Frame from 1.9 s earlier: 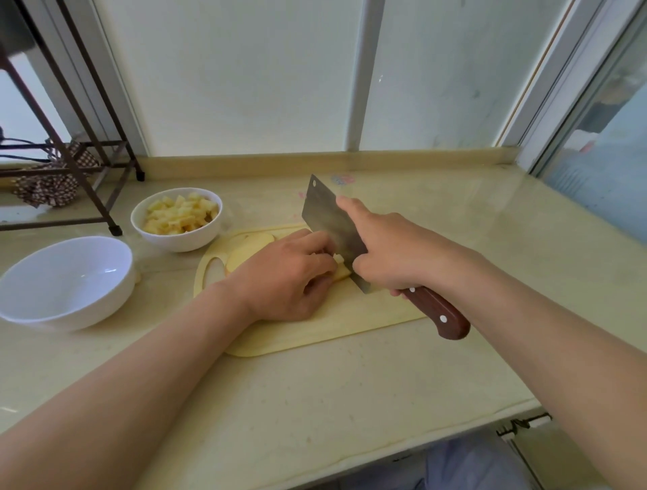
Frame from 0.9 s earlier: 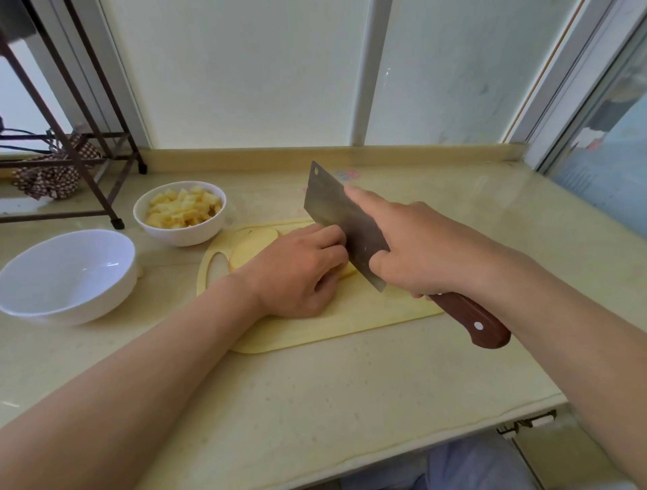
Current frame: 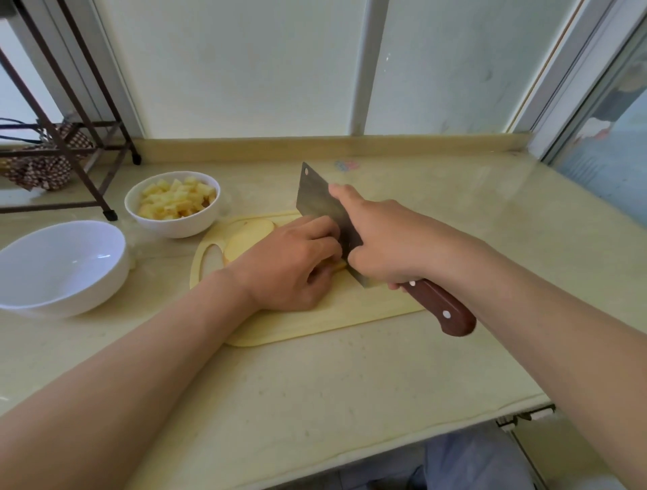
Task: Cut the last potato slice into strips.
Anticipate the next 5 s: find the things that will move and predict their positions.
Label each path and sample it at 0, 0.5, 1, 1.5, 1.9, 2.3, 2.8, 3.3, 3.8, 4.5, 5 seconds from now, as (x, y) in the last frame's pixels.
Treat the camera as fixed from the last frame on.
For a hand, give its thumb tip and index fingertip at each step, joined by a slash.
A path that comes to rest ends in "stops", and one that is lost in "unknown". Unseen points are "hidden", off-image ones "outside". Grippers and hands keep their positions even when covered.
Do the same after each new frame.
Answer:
cleaver with brown wooden handle: (344, 227) (340, 229) (349, 221) (348, 224) (347, 227) (342, 230) (325, 222) (335, 220) (334, 218) (328, 228) (325, 234)
left hand: (327, 267)/(335, 263) (320, 267)/(324, 266) (321, 265)/(325, 266) (323, 263)/(325, 266) (322, 263)/(325, 266) (322, 266)/(326, 268) (312, 269)/(326, 261) (312, 267)/(313, 269) (310, 264)/(309, 268) (310, 265)/(314, 269) (307, 266)/(316, 267)
right hand: (365, 249)/(326, 178) (368, 251)/(327, 178) (376, 244)/(334, 171) (374, 245)/(329, 169) (371, 249)/(330, 171) (363, 256)/(326, 178) (347, 245)/(315, 173) (361, 239)/(325, 168) (358, 239)/(320, 162) (351, 247)/(309, 180) (346, 257)/(306, 180)

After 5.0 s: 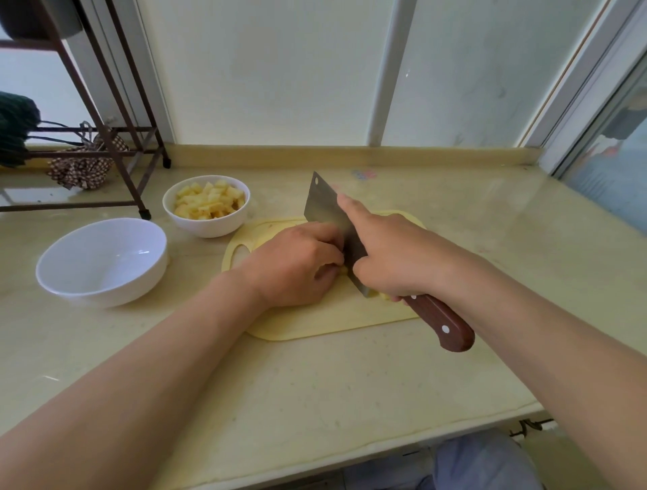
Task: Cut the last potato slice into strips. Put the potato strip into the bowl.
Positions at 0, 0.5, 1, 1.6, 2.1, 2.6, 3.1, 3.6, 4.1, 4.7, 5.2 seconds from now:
cleaver with brown wooden handle: (351, 237) (351, 234) (352, 219) (346, 231) (340, 237) (370, 229) (413, 244) (406, 231) (419, 237) (434, 240) (441, 266)
pile of chopped potato pieces: (342, 270) (342, 270) (342, 270) (342, 270) (342, 270) (342, 270) (342, 270) (342, 270) (342, 270) (342, 270) (417, 252)
left hand: (332, 268)/(340, 269) (318, 268)/(326, 261) (318, 266)/(328, 261) (313, 265)/(330, 263) (315, 270)/(334, 263) (318, 265)/(327, 260) (330, 250)/(329, 240) (345, 180)/(374, 201) (350, 207)/(353, 207) (343, 213)/(332, 204) (387, 256)/(355, 220)
right hand: (371, 260)/(335, 187) (372, 257)/(341, 185) (379, 240)/(338, 166) (367, 255)/(327, 181) (363, 262)/(325, 187) (397, 239)/(365, 174) (434, 264)/(421, 209) (425, 257)/(416, 198) (439, 263)/(429, 199) (454, 265)/(448, 192) (460, 285)/(444, 229)

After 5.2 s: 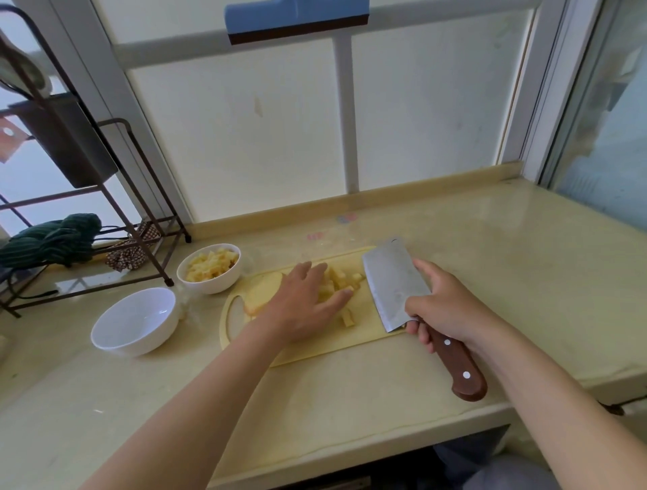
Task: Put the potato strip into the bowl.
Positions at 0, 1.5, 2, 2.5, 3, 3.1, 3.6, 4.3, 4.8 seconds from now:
cleaver with brown wooden handle: (398, 291) (364, 302) (365, 306) (376, 300) (367, 296) (357, 294) (243, 310) (153, 324) (156, 324)
pile of chopped potato pieces: (335, 285) (341, 278) (355, 276) (366, 275) (360, 270) (352, 267) (249, 269) (148, 291) hidden
left hand: (347, 289)/(325, 262) (353, 273)/(343, 256) (369, 273)/(365, 257) (379, 271)/(380, 263) (371, 267)/(374, 265) (362, 264)/(365, 263) (259, 268)/(265, 270) (160, 288)/(174, 292) (159, 288)/(164, 295)
right hand: (415, 306)/(399, 258) (364, 315)/(369, 271) (362, 318)/(352, 288) (375, 311)/(366, 280) (369, 307)/(359, 283) (360, 305)/(348, 282) (253, 313)/(234, 290) (163, 331)/(146, 314) (173, 325)/(149, 314)

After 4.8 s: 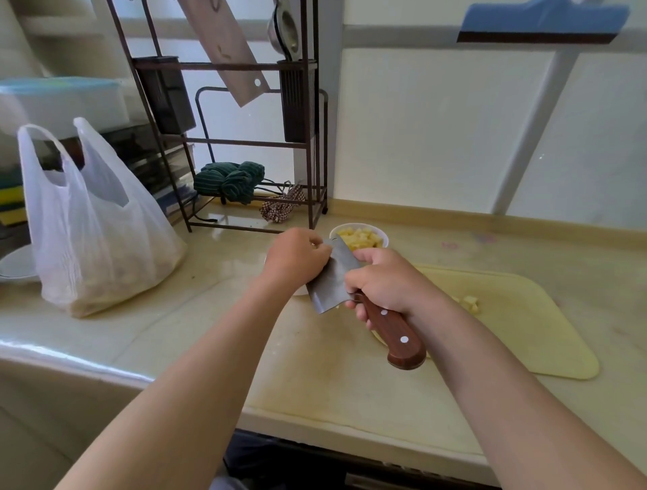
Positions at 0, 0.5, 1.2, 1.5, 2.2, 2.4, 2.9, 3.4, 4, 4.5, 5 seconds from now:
cleaver with brown wooden handle: (339, 279) (352, 279) (356, 277) (372, 272) (547, 316) (560, 329) (520, 326) (533, 321) (364, 262) (361, 270) (356, 275)
left hand: (322, 248)/(321, 255) (306, 250)/(313, 262) (308, 248)/(310, 231) (300, 234)/(312, 230) (468, 282)/(474, 269) (474, 295)/(469, 274) (487, 308)/(497, 317) (501, 310)/(511, 315) (338, 236)/(352, 227) (301, 244)/(314, 246) (317, 244)/(305, 225)
right hand: (352, 285)/(336, 268) (370, 284)/(360, 248) (377, 283)/(361, 245) (395, 282)/(383, 245) (570, 337)/(562, 294) (578, 349)/(565, 308) (523, 340)/(504, 310) (534, 333)/(534, 307) (378, 268)/(365, 249) (383, 278)/(365, 247) (374, 280)/(359, 256)

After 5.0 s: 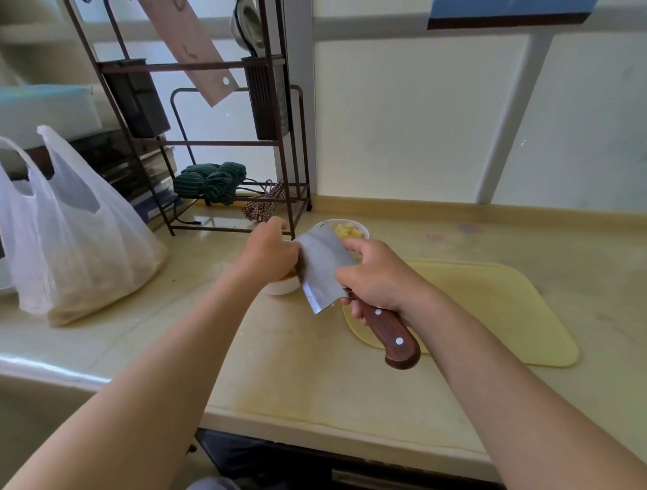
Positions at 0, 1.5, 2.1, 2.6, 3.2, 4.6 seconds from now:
cleaver with brown wooden handle: (328, 272) (485, 294) (500, 287) (500, 286) (535, 298) (515, 283)
thick round potato slice: hidden (401, 274) (427, 291) (434, 289) (468, 302) (483, 306)
left hand: (294, 242)/(283, 224) (408, 279)/(396, 263) (427, 277)/(420, 265) (427, 279)/(416, 270) (459, 282)/(451, 268) (485, 319)/(489, 309)
right hand: (346, 276)/(330, 252) (508, 312)/(494, 271) (523, 307)/(513, 267) (524, 309)/(514, 268) (565, 310)/(544, 259) (536, 296)/(505, 235)

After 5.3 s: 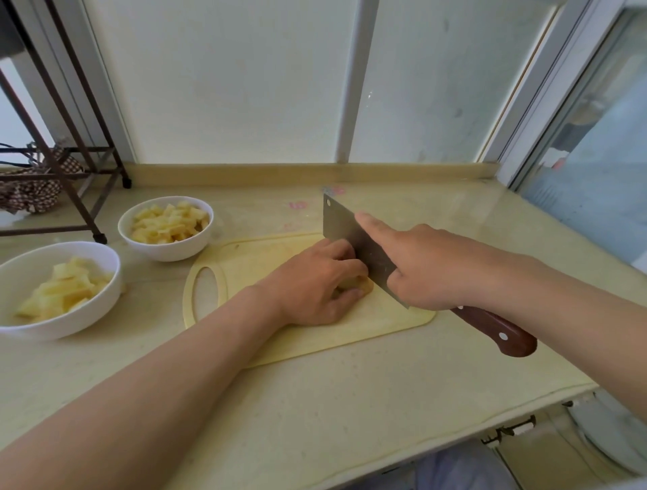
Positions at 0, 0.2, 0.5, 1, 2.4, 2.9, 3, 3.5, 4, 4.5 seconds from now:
cleaver with brown wooden handle: (376, 256) (376, 255) (369, 252) (369, 252) (374, 258) (365, 257) (365, 255) (356, 246) (363, 251) (364, 259)
left hand: (359, 293)/(363, 278) (358, 292)/(364, 277) (360, 291)/(363, 280) (355, 292)/(353, 281) (358, 290)/(356, 277) (359, 290)/(356, 280) (357, 290)/(355, 280) (352, 288)/(345, 289) stops
right hand: (397, 265)/(353, 205) (399, 266)/(355, 202) (389, 269)/(350, 206) (392, 267)/(357, 204) (397, 268)/(351, 206) (384, 270)/(345, 209) (381, 269)/(346, 207) (377, 259)/(346, 196) (386, 260)/(348, 199) (388, 270)/(345, 208)

